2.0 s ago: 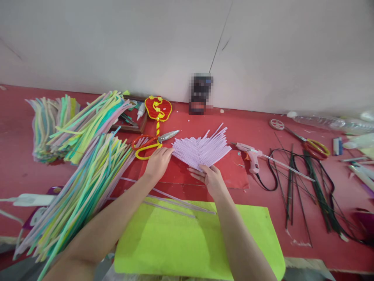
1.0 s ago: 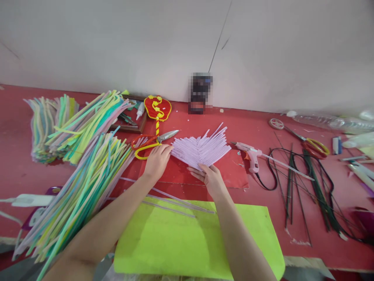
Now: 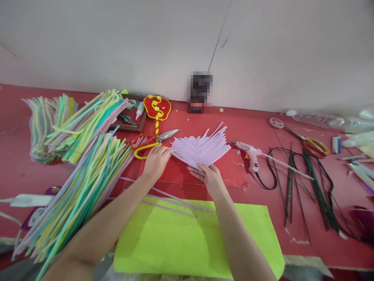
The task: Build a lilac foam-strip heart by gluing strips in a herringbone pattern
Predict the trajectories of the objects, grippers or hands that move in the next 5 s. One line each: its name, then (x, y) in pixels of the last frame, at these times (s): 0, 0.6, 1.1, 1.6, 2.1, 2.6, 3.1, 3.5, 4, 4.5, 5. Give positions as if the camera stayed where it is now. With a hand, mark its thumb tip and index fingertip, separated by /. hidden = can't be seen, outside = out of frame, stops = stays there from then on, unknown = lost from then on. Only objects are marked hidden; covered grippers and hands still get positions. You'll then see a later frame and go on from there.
right hand: (198, 163)/(199, 160) (198, 163)/(200, 161) (206, 163)/(204, 160) (202, 164)/(199, 160) stops

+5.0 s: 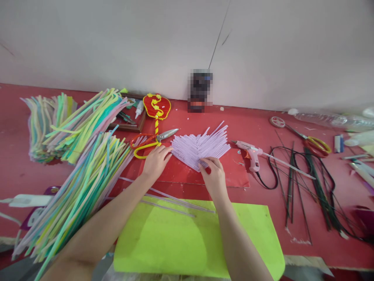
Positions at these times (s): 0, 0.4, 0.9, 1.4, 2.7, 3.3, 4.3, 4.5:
left hand: (170, 154)/(173, 150) (170, 154)/(173, 149) (171, 154)/(175, 149) (171, 154)/(176, 149) (171, 153)/(176, 148) (172, 155)/(174, 146) (176, 160)/(175, 146) (177, 160)/(176, 147)

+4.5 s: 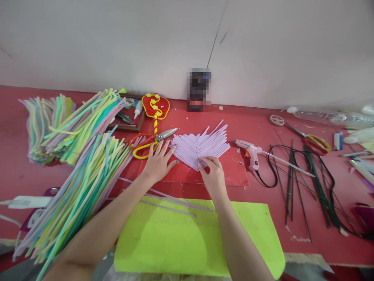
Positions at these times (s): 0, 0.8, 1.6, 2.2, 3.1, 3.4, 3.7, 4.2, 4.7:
lilac herringbone strip heart: (199, 149) (199, 149) (200, 147) (200, 145) (199, 169) stops
pink hot glue gun: (251, 151) (251, 149) (254, 142) (251, 142) (216, 152) (198, 159) (201, 159) (198, 160) (203, 158)
left hand: (176, 160)/(175, 146) (174, 158)/(171, 141) (194, 164)/(207, 164) (193, 157)/(205, 150) (167, 158)/(170, 157) (166, 161)/(166, 163) (168, 161)/(169, 162) (169, 164)/(170, 163) (172, 161)/(171, 162)
right hand: (201, 164)/(198, 160) (252, 152)/(255, 155) (253, 149)/(253, 151) (250, 148)/(250, 152) (208, 163)/(221, 153) (196, 169)/(204, 161) (198, 169)/(206, 161) (199, 170)/(205, 163) (202, 168)/(209, 160)

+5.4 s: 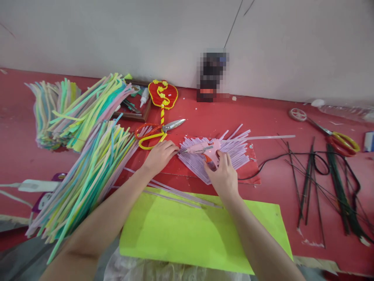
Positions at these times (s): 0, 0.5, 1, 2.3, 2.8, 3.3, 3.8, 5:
pink hot glue gun: (207, 151) (206, 150) (206, 150) (207, 151) (207, 151) (209, 152) (215, 152) (220, 150)
right hand: (207, 161)/(214, 153) (207, 162)/(212, 154) (208, 162)/(212, 154) (210, 163)/(212, 153) (210, 164)/(213, 154) (212, 165)/(214, 156) (217, 164)/(221, 155) (219, 162)/(226, 154)

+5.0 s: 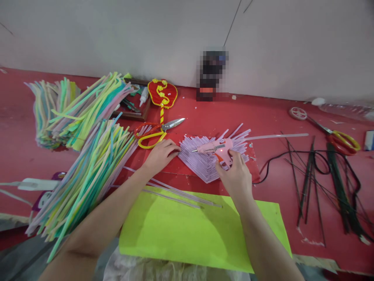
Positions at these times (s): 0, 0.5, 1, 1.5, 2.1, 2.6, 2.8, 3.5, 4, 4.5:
pink hot glue gun: (220, 149) (219, 149) (249, 140) (249, 140) (236, 141) (260, 135) (235, 140) (222, 146) (221, 142) (283, 130)
left hand: (178, 152)/(180, 151) (178, 152)/(180, 152) (178, 152)/(180, 151) (178, 152)/(180, 151) (178, 152)/(180, 151) (178, 152)/(180, 152) (178, 152)/(180, 151) (176, 151)/(179, 149) (171, 145)/(175, 142) (169, 144)/(174, 141)
right hand: (219, 161)/(225, 152) (217, 161)/(224, 152) (240, 150)/(254, 146) (241, 149)/(250, 149) (235, 149)/(242, 146) (255, 148)/(269, 139) (232, 150)/(242, 139) (219, 155)/(227, 144) (220, 153)/(226, 142) (268, 145)/(292, 132)

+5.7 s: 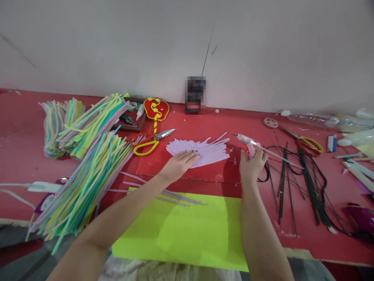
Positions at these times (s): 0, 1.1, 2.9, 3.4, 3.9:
left hand: (187, 162)/(199, 157) (184, 173)/(192, 158) (182, 131)/(189, 136) stops

